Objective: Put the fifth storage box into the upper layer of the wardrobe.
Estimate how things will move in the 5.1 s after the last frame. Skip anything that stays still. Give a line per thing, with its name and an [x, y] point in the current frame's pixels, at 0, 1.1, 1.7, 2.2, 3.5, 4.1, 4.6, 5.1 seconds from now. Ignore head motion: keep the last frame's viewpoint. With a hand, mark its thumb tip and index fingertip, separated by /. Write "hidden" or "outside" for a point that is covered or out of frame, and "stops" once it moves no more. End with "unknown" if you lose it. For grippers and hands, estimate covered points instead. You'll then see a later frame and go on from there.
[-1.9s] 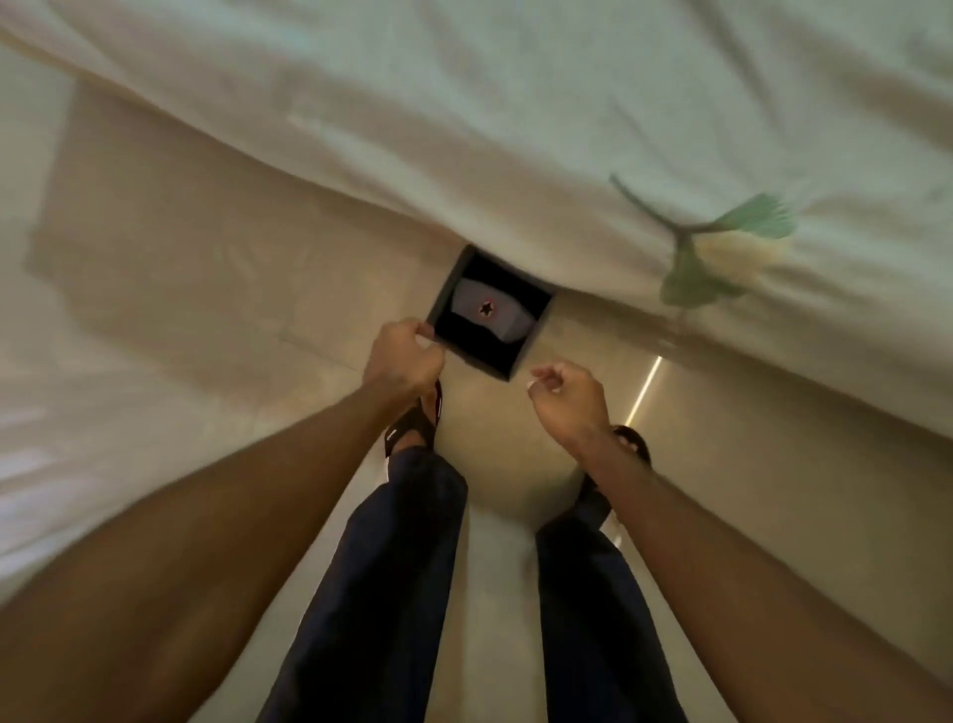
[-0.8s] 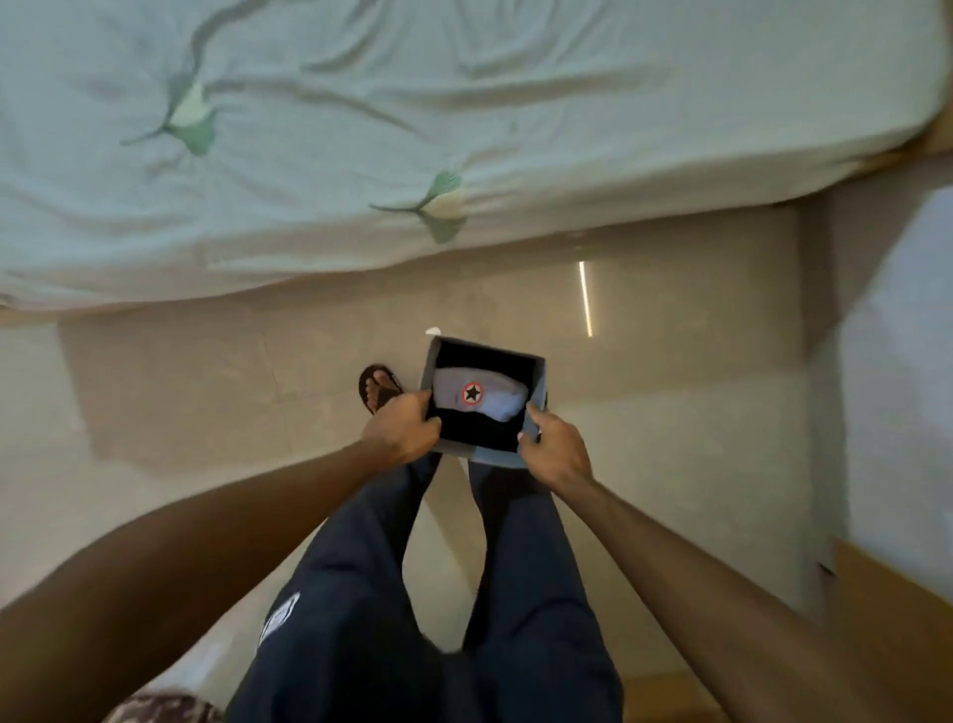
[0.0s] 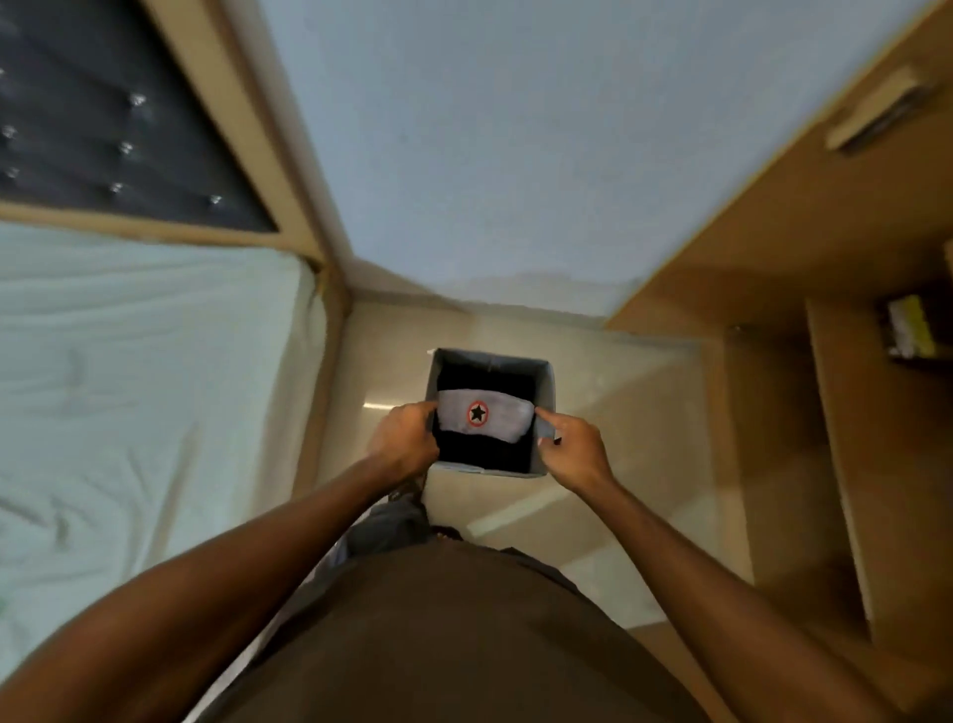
small grey patterned fabric storage box with star-logo sock: [488, 413] outside outside outside outside outside outside outside
left hand: [445, 435]/[447, 433] outside outside outside outside outside outside outside
right hand: [545, 440]/[535, 411] outside outside outside outside outside outside outside

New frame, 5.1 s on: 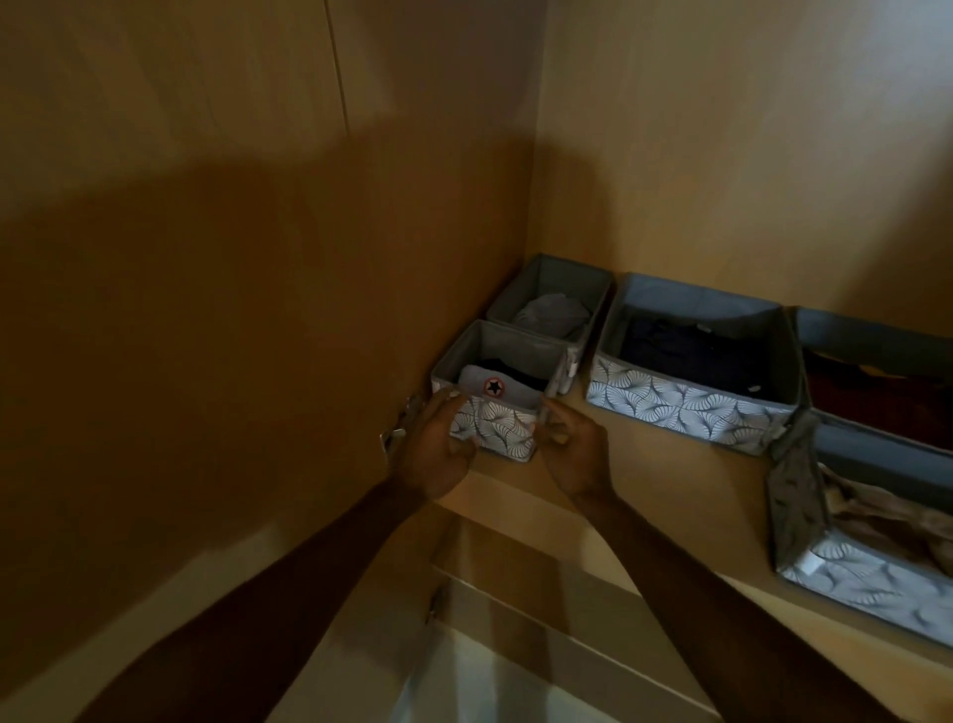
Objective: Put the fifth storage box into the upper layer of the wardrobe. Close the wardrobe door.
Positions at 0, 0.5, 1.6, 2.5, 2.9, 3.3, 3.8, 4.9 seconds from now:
left hand: [473, 438]/[464, 394] [473, 585]/[479, 570] unknown
right hand: [542, 424]/[543, 402] [582, 596]/[574, 574] unknown

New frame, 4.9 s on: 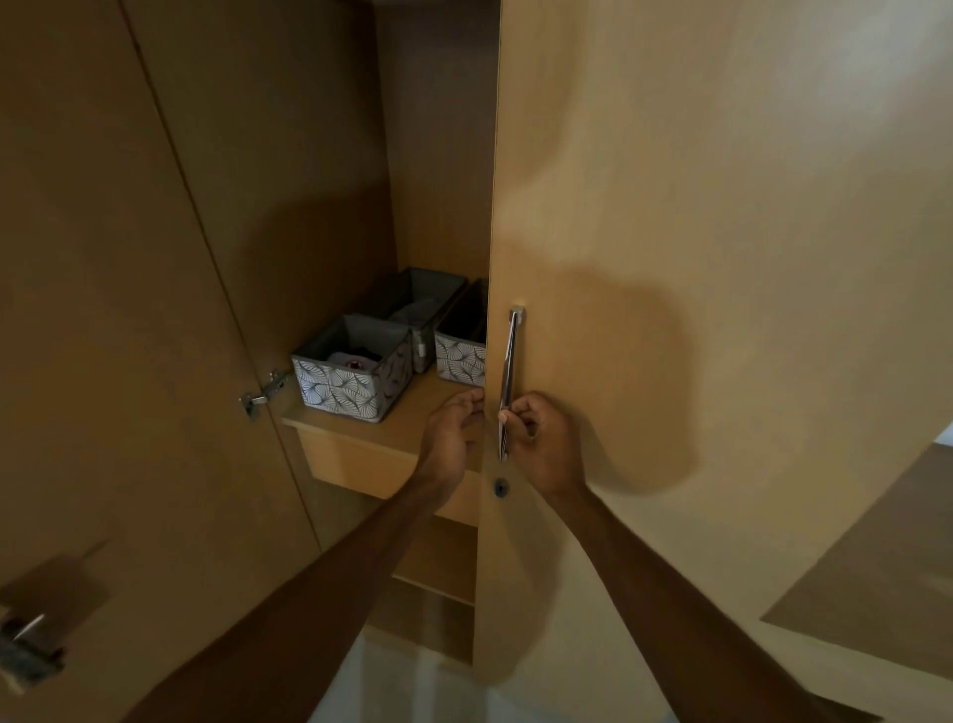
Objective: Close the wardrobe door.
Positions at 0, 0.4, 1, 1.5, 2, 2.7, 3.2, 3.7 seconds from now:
wooden wardrobe door with handle and keyhole: [700, 328] [688, 342] [546, 531] [546, 531] [546, 531] [546, 531] [703, 310] [686, 295]
wooden wardrobe door with handle and inner latch: [119, 373] [119, 373] [63, 378] outside [173, 390] [306, 314] [339, 288] [354, 296]
left hand: [464, 400]/[489, 392] [425, 431]/[447, 426] outside outside [39, 553]/[59, 530] [357, 443]/[364, 443] [433, 381]/[434, 385] [448, 366]/[451, 368]
right hand: [503, 413]/[506, 422] [508, 450]/[508, 435] [194, 570]/[190, 559] outside [64, 587]/[107, 573] [383, 448]/[446, 403] [454, 388]/[546, 327] [470, 369]/[550, 315]

